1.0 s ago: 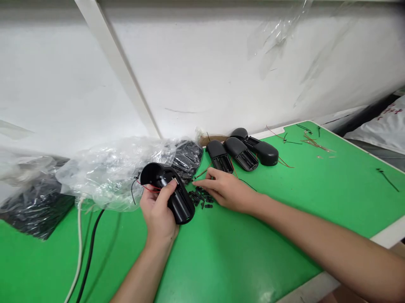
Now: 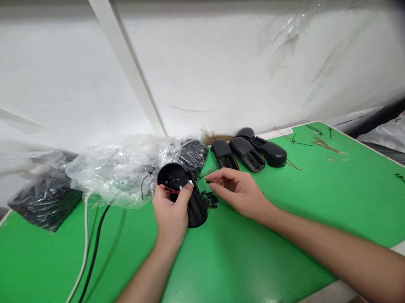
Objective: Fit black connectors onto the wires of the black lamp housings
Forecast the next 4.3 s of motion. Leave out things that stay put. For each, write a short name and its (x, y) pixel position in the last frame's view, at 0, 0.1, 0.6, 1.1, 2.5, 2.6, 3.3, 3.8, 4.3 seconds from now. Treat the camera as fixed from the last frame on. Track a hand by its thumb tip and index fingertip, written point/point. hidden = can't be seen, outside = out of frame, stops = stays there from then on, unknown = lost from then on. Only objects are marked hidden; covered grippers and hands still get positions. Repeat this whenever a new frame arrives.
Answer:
black lamp housing with wires: (182, 191) (186, 193) (191, 197) (193, 199) stops
left hand: (190, 182)/(179, 183) (193, 183)/(182, 184) (199, 187)/(187, 186) (201, 189)/(188, 184) (203, 189)/(191, 186) stops

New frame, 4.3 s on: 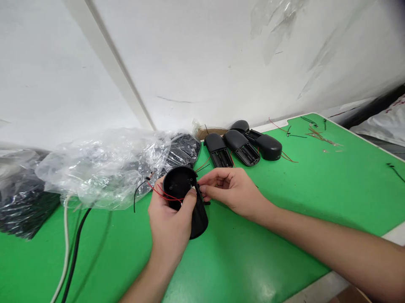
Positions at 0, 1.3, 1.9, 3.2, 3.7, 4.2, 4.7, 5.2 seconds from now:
black lamp housing with wires: (186, 198) (185, 199) (187, 205) (193, 213) (195, 218) (193, 213) stops
small black connector: (198, 186) (199, 193) (200, 192) (205, 197) (208, 202) stops
left hand: (195, 187)/(181, 181) (195, 187)/(182, 180) (186, 184)/(186, 178) (200, 184)/(203, 186) (201, 188)/(208, 196) (207, 196)/(197, 185) (205, 198)/(188, 177) (205, 197)/(195, 183)
right hand: (199, 191)/(199, 187) (197, 205)/(200, 199) (197, 205)/(206, 198) (207, 206)/(220, 216) (209, 209)/(217, 222) (209, 206)/(222, 218) stops

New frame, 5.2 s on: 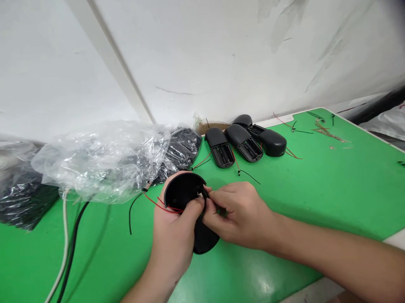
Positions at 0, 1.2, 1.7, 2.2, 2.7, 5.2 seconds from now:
black lamp housing with wires: (192, 210) (194, 217) (194, 221) (191, 218) (193, 222) (199, 207)
left hand: (205, 193)/(194, 178) (199, 182)/(206, 190) (201, 187)/(208, 192) (198, 183)/(201, 194) (205, 186)/(209, 196) (188, 180)/(198, 191)
right hand: (208, 202)/(222, 217) (209, 206)/(224, 216) (208, 209)/(218, 223) (207, 208)/(217, 218) (209, 213)/(221, 220) (208, 171)/(185, 224)

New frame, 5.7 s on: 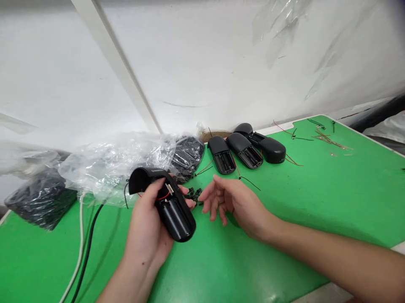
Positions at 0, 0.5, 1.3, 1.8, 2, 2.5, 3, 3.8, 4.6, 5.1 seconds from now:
black lamp housing with wires: (166, 202) (163, 180) (174, 186) (175, 185) (175, 185) (166, 187) (162, 193) (172, 208) (186, 223) (187, 225)
left hand: (167, 178)/(174, 180) (172, 191)/(163, 168) (166, 201)/(171, 179) (167, 197)/(167, 187) (167, 197)/(168, 189) (173, 194)/(167, 174) (176, 179)/(164, 177) (185, 189)/(171, 192) (196, 189)/(192, 180) (196, 187)/(195, 182)
right hand: (213, 176)/(199, 202) (217, 170)/(206, 192) (210, 180)/(204, 202) (202, 200)/(201, 216) (201, 202)/(201, 218) (199, 209)/(217, 220) (201, 204)/(218, 215) (204, 230)/(185, 189) (213, 217)/(189, 189) (213, 219)/(190, 189)

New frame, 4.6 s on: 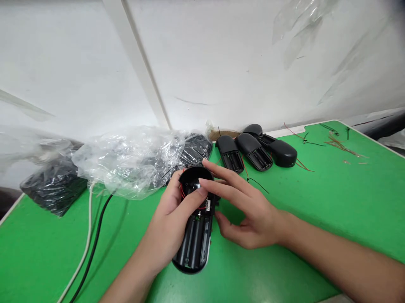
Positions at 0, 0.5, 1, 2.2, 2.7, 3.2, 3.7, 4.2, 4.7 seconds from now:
left hand: (208, 185)/(202, 177) (207, 184)/(204, 178) (208, 188)/(205, 183) (196, 177)/(192, 178) (202, 178)/(193, 183) (200, 177)/(192, 183) (199, 177)/(192, 182) (196, 178)/(191, 178) (197, 177)/(190, 179)
right hand: (222, 215)/(201, 185) (222, 217)/(202, 185) (223, 218)/(202, 187) (209, 269)/(198, 177) (210, 273)/(199, 181) (208, 273)/(202, 186) (207, 271)/(203, 186) (216, 210)/(208, 191) (212, 206)/(204, 196)

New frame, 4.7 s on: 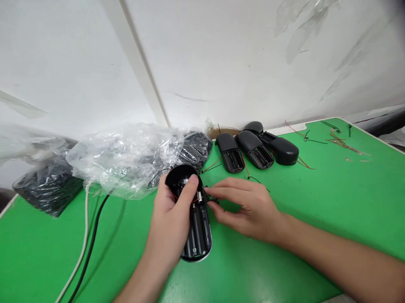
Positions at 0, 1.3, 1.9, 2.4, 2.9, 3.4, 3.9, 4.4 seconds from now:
black lamp housing with wires: (192, 213) (195, 219) (197, 219) (199, 253) (196, 259) (197, 259) (193, 257) (193, 261)
left hand: (197, 176)/(190, 178) (201, 177)/(192, 187) (202, 182)/(196, 185) (227, 217)/(221, 219) (231, 224)/(227, 225) (232, 222)/(224, 225) (229, 225)/(227, 223) (232, 228)/(226, 242)
right hand: (212, 206)/(205, 196) (211, 205)/(220, 205) (210, 201)/(223, 212) (230, 274)/(193, 189) (226, 288)/(187, 195) (224, 292)/(191, 191) (219, 282)/(187, 195) (223, 292)/(184, 207)

